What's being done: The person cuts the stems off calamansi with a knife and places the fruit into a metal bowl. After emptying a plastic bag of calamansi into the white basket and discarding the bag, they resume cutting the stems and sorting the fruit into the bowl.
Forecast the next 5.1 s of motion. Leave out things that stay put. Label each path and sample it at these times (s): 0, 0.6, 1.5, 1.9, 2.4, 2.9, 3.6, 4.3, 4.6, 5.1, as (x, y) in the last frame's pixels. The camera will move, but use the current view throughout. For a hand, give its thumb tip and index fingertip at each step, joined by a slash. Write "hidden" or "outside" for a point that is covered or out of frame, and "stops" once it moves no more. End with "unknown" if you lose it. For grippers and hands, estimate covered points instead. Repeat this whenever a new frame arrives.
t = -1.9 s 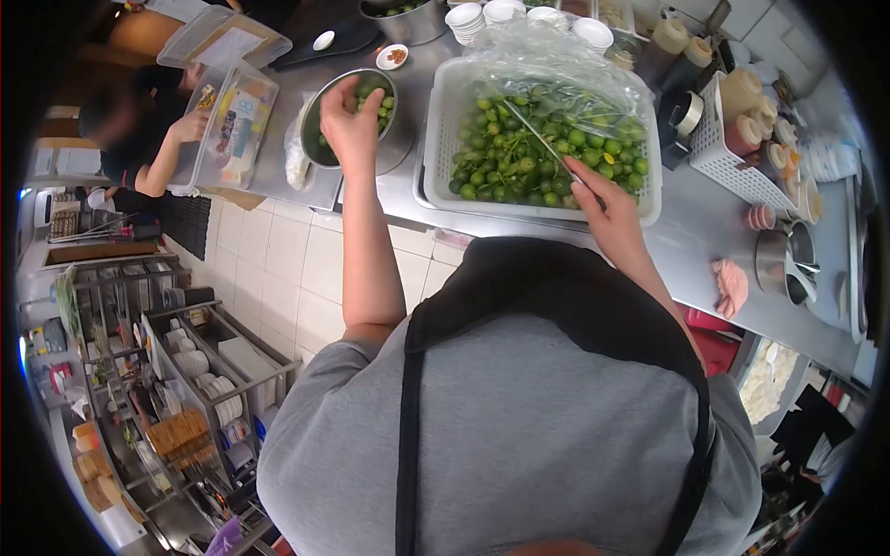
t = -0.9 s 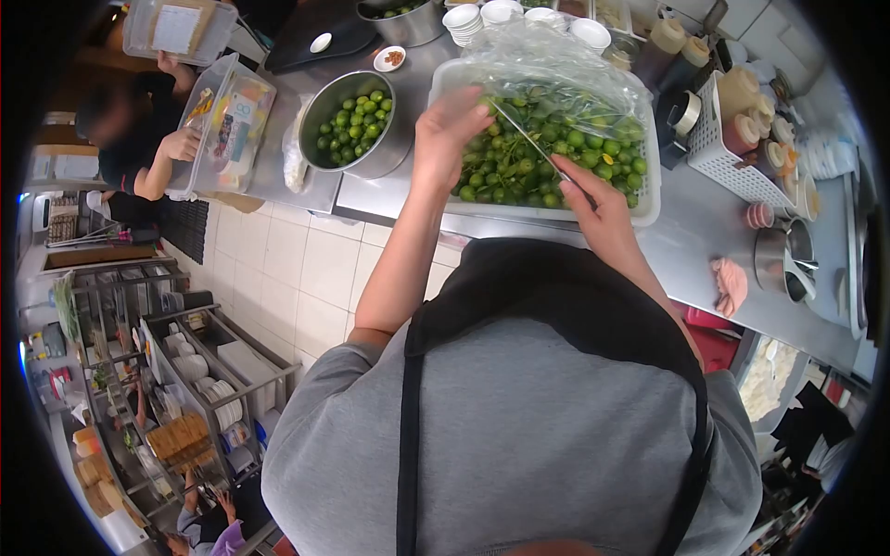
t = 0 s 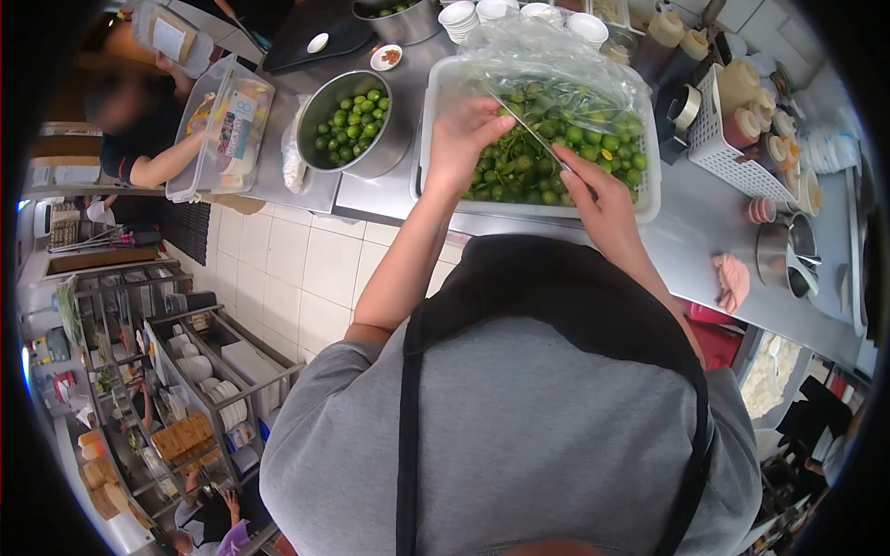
kitchen knife: (540, 140) (587, 143) (536, 144) (538, 143) (538, 150) (532, 143) (549, 144) (539, 148) stops
green calamansi: (502, 113) (362, 103) hidden hidden hidden hidden hidden hidden hidden hidden
green calamansi: hidden hidden (476, 102) (491, 109) (482, 99) (489, 115) hidden hidden hidden hidden
green calamansi: hidden hidden hidden hidden hidden hidden hidden (484, 106) (505, 117) (490, 100)
left hand: (506, 118)/(501, 104) (370, 91)/(352, 79) (479, 103)/(476, 88) (494, 115)/(489, 99) (485, 105)/(477, 88) (478, 107)/(482, 100) (470, 116)/(469, 106) (483, 110)/(481, 93) (505, 119)/(501, 103) (488, 106)/(482, 91)
right hand: (568, 172)/(561, 144) (588, 174)/(583, 142) (564, 176)/(557, 147) (565, 172)/(558, 146) (569, 182)/(561, 154) (559, 174)/(553, 146) (578, 178)/(573, 154) (569, 180)/(562, 154) stops

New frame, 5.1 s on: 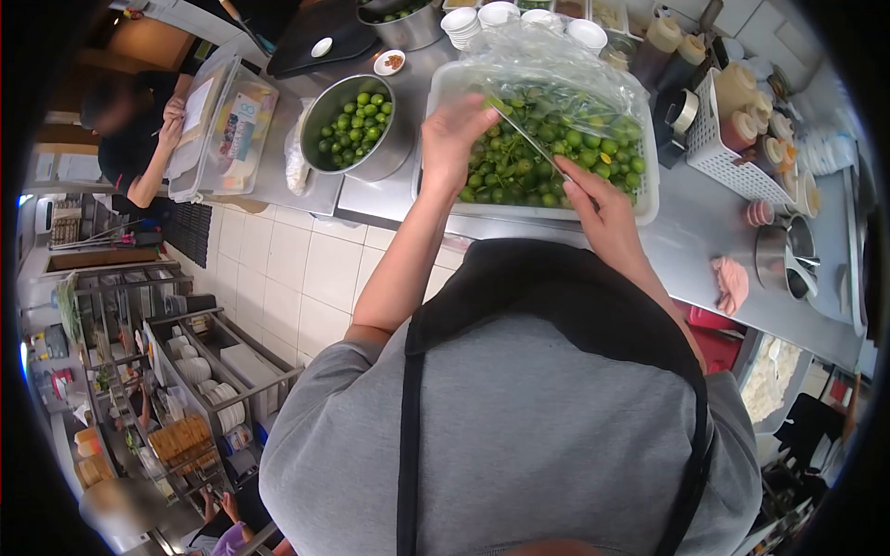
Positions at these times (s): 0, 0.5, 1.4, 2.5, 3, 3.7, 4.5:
kitchen knife: (538, 150) (535, 150) (561, 142) (546, 141) (537, 146) (594, 134) (573, 135)
green calamansi: (489, 104) (456, 102) hidden hidden hidden hidden hidden
green calamansi: hidden hidden (486, 104) (508, 119) (502, 116) hidden hidden
left hand: (488, 110)/(482, 95) (434, 99)/(439, 89) (478, 109)/(480, 92) (507, 130)/(504, 111) (504, 122)/(501, 109) (539, 142)/(539, 116) (481, 134)/(481, 124)
right hand: (571, 182)/(563, 155) (564, 177)/(556, 152) (584, 179)/(580, 155) (575, 172)/(568, 144) (564, 177)/(555, 150) (608, 167)/(605, 145) (595, 172)/(593, 147)

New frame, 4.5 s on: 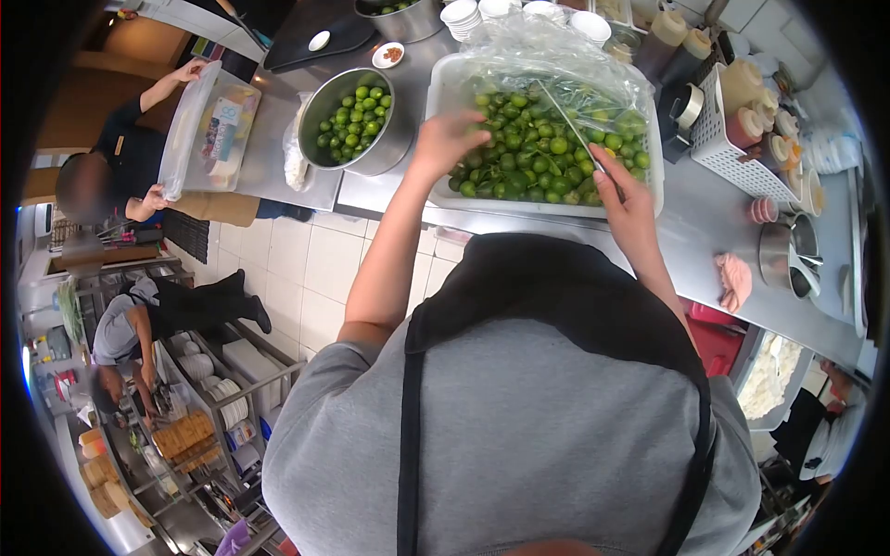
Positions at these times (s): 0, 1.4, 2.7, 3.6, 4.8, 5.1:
kitchen knife: (576, 132) (540, 152) (534, 157) (554, 145) (547, 134) (540, 148)
green calamansi: hidden hidden hidden hidden (521, 120) (492, 100)
left hand: (479, 130)/(479, 118) (468, 119)/(469, 105) (485, 115)/(479, 100) (454, 127)/(448, 116) (520, 126)/(519, 109) (490, 104)/(482, 90)
right hand: (599, 171)/(596, 144) (570, 189)/(563, 160) (569, 196)/(559, 165) (583, 180)/(577, 153) (574, 167)/(567, 140) (570, 184)/(561, 155)

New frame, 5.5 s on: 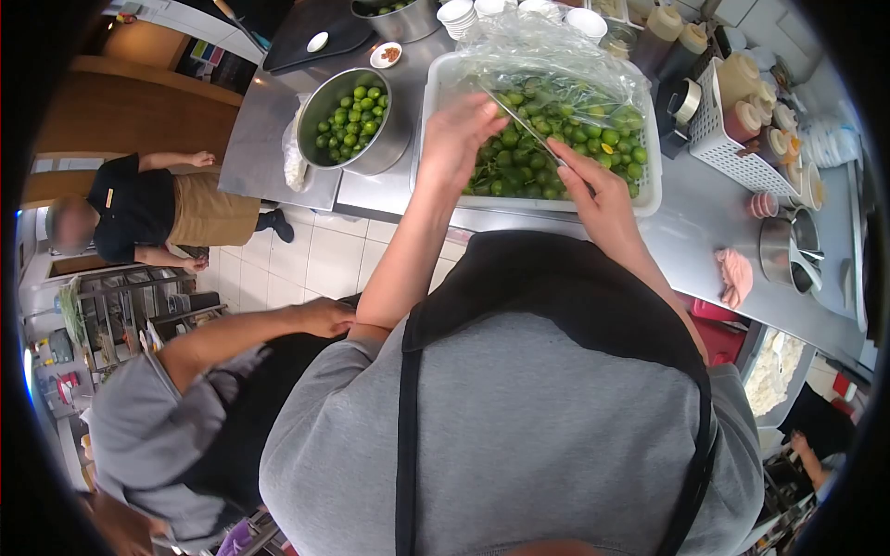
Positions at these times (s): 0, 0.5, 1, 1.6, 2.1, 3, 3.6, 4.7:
kitchen knife: (534, 136) (546, 140) (540, 137) (536, 143) (544, 137) (552, 145) (562, 138) (544, 133)
green calamansi: hidden hidden (478, 106) (487, 99) (497, 108) (417, 80) hidden hidden
left hand: (488, 102)/(492, 91) (434, 109)/(430, 96) (482, 113)/(475, 92) (484, 102)/(479, 90) (497, 115)/(492, 93) (411, 80)/(408, 70) (477, 120)/(477, 99) (498, 109)/(491, 91)
right hand: (564, 167)/(555, 140) (577, 174)/(570, 148) (570, 174)/(563, 148) (565, 178)/(559, 151) (575, 172)/(568, 145) (579, 179)/(575, 155) (588, 177)/(584, 153) (572, 167)/(565, 141)

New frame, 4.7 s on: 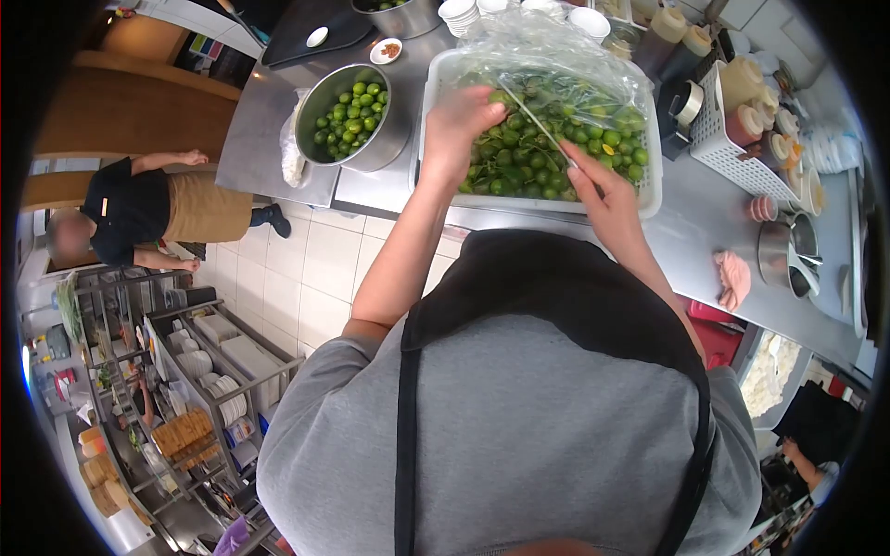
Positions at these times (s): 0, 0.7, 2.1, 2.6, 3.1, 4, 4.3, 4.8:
green calamansi: (499, 100) (451, 87) hidden hidden hidden hidden hidden hidden
green calamansi: hidden hidden hidden hidden hidden (489, 146) (469, 101) (488, 101)
left hand: (499, 108)/(492, 89) (445, 86)/(440, 76) (479, 105)/(482, 90) (491, 105)/(496, 90) (493, 106)/(488, 92) (487, 156)/(490, 137) (474, 105)/(472, 86) (483, 103)/(480, 86)

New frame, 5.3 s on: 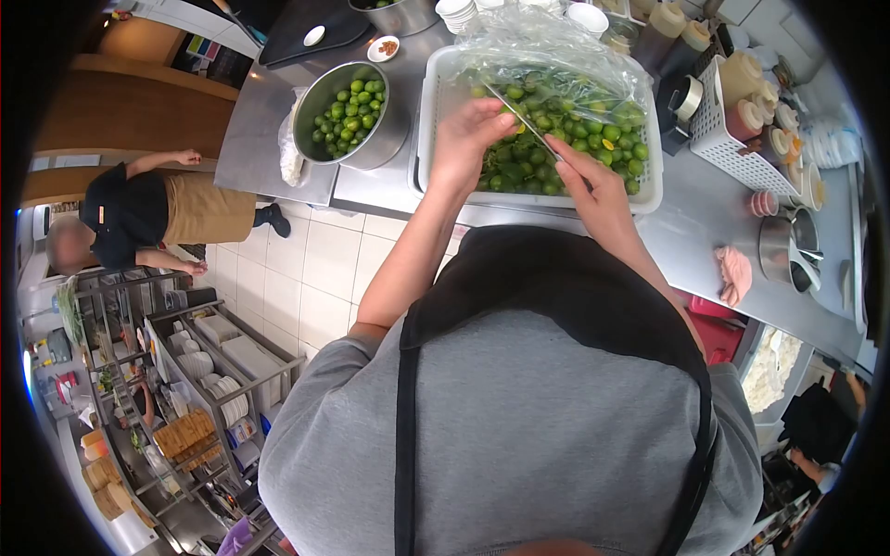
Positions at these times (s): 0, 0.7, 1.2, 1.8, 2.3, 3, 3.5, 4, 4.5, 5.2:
kitchen knife: (534, 133) (550, 132) (542, 131) (538, 135) (539, 138) (541, 138) (554, 136) (541, 132) (540, 131) (557, 126)
green calamansi: hidden (503, 147) (486, 97) (496, 100) (494, 101) (397, 70) hidden hidden hidden hidden
green calamansi: hidden hidden hidden hidden hidden hidden (517, 152) (490, 102) (502, 109) (534, 123)
left hand: (507, 113)/(504, 99) (506, 151)/(498, 133) (475, 99)/(480, 85) (493, 100)/(490, 87) (494, 107)/(490, 89) (402, 76)/(389, 66) (519, 159)/(516, 147) (488, 108)/(491, 93) (497, 108)/(500, 94) (533, 127)/(528, 111)
right hand: (562, 163)/(553, 137) (579, 169)/(573, 142) (572, 169)/(565, 144) (568, 170)/(560, 141) (570, 178)/(562, 150) (571, 176)/(565, 148) (578, 172)/(575, 144) (572, 171)/(566, 143) (571, 167)/(563, 147) (577, 158)/(572, 131)

